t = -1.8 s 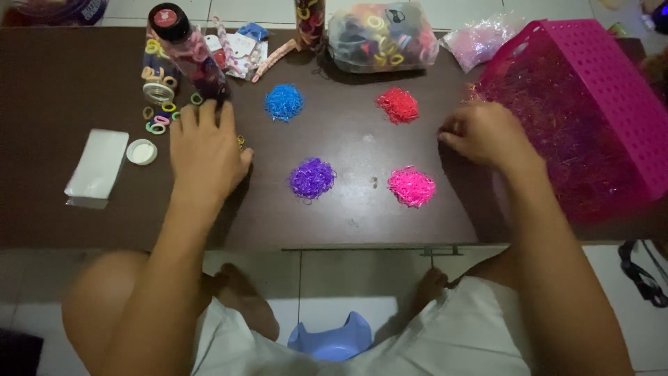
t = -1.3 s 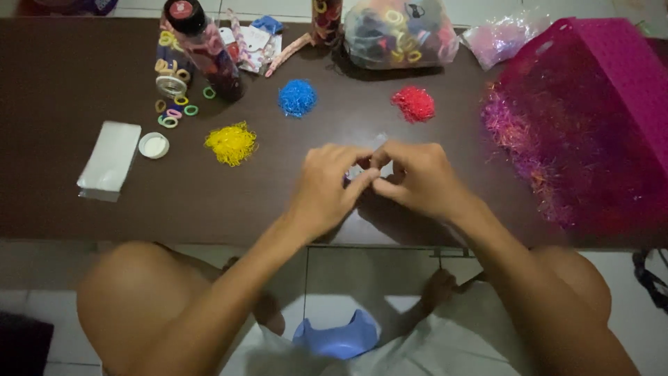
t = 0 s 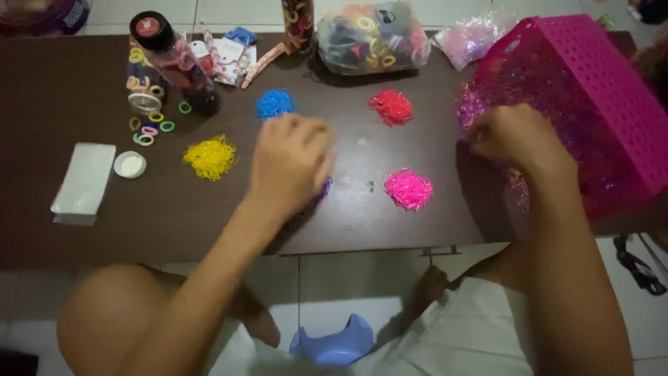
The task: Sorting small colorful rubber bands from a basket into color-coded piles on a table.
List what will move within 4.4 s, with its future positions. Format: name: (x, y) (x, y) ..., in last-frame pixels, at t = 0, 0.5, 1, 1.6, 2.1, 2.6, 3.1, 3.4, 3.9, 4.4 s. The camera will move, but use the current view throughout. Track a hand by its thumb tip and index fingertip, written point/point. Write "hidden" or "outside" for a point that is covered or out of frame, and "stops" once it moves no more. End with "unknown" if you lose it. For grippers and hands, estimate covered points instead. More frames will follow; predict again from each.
small red rubber band: hidden (458, 145) (418, 140) (417, 142) hidden hidden hidden hidden hidden hidden
left hand: (331, 150)/(331, 135) (379, 257)/(371, 255) (382, 252)/(374, 255) (383, 249)/(373, 256) (384, 251)/(374, 253) (372, 244)/(366, 258) (382, 250)/(372, 254) (384, 251)/(373, 254) (369, 241)/(367, 260) (371, 239)/(367, 259)
right hand: (478, 147)/(466, 140) (468, 150)/(478, 161) (418, 148)/(421, 130) (420, 150)/(415, 139) (455, 132)/(448, 125) (480, 141)/(464, 138) (428, 157)/(441, 148) (422, 106)/(419, 97) (499, 123)/(487, 114) (476, 130)/(474, 123)

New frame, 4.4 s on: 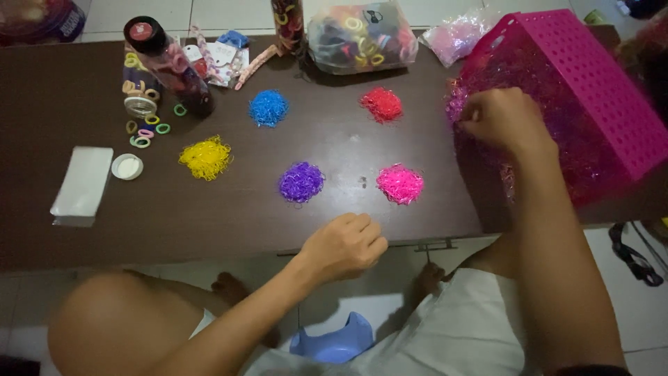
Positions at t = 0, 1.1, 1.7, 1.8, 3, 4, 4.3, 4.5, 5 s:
left hand: (365, 234)/(361, 253) (368, 235)/(361, 253) (380, 246)/(369, 248) (378, 246)/(367, 248) (376, 242)/(366, 250) (383, 225)/(373, 193) (386, 228)/(380, 198) (381, 227)/(378, 198) (362, 203)/(359, 187)
right hand: (466, 126)/(464, 119) (463, 118)/(455, 116) (435, 142)/(437, 135) (432, 144)/(440, 136) (378, 198)/(385, 167) (479, 161)/(483, 149) (473, 152)/(480, 147) (469, 144)/(480, 141) (364, 196)/(359, 189)

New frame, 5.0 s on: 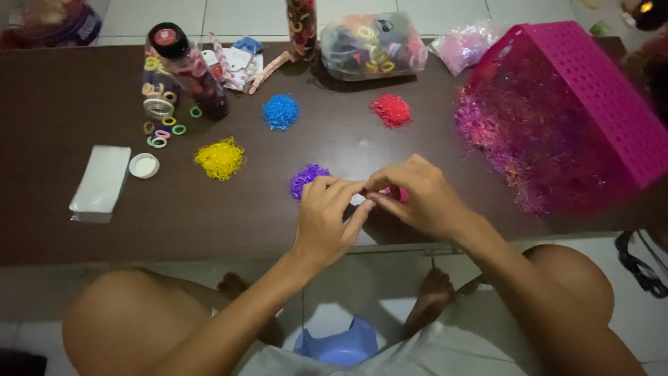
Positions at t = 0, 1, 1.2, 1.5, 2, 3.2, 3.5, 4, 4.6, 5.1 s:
small purple rubber band: (365, 194) (359, 174) hidden hidden hidden hidden hidden hidden hidden hidden
left hand: (371, 203)/(369, 188) (355, 174)/(354, 173) (318, 170)/(314, 166) (322, 170)/(315, 162) (349, 190)/(338, 155) (347, 190)/(338, 159) (348, 191)/(338, 159) (348, 189)/(338, 158) (362, 192)/(359, 164) (268, 140)/(269, 134)
right hand: (373, 197)/(369, 190) (373, 177)/(367, 164) (438, 141)/(431, 123) (489, 121)/(487, 108) (509, 125)/(500, 118) (496, 116)/(492, 113) (462, 134)/(458, 130) (466, 130)/(463, 121) (382, 181)/(386, 173) (437, 131)/(427, 115)

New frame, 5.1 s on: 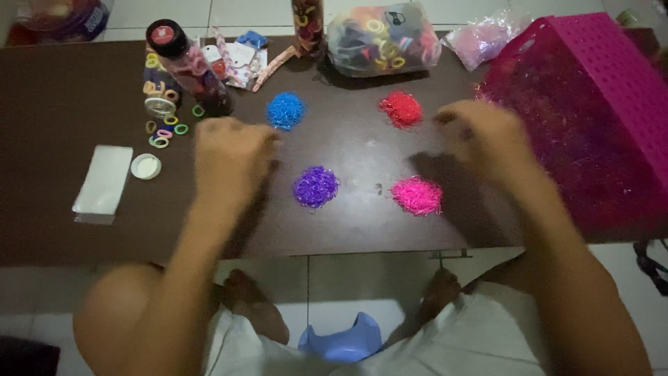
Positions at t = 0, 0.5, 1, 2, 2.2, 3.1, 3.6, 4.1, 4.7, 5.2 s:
left hand: (272, 141)/(272, 136) (281, 155)/(279, 151) (362, 199)/(350, 159) (361, 198)/(352, 167) (360, 198)/(351, 167) (359, 196)/(352, 167) (358, 196)/(352, 167) (358, 195)/(352, 166) (359, 196)/(352, 167) (378, 186)/(373, 155)
right hand: (450, 134)/(439, 116) (509, 134)/(499, 126) (522, 133)/(514, 127) (514, 125)/(510, 121) (516, 124)/(514, 109) (498, 136)/(493, 128) (479, 140)/(476, 132) (496, 136)/(491, 125) (502, 126)/(498, 116) (423, 142)/(423, 138)

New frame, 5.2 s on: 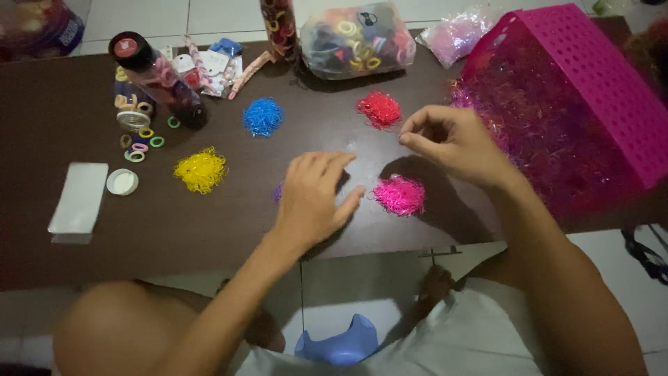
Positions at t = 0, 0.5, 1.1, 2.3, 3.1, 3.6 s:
left hand: (360, 188)/(353, 157) (355, 188)/(352, 161) (355, 191)/(354, 165) (367, 210)/(371, 191) (376, 183)/(374, 181) (368, 182)/(372, 181)
right hand: (403, 142)/(402, 137) (456, 130)/(452, 120) (435, 143)/(434, 134) (442, 149)/(449, 149) (386, 179)/(392, 179) (397, 169)/(407, 176)

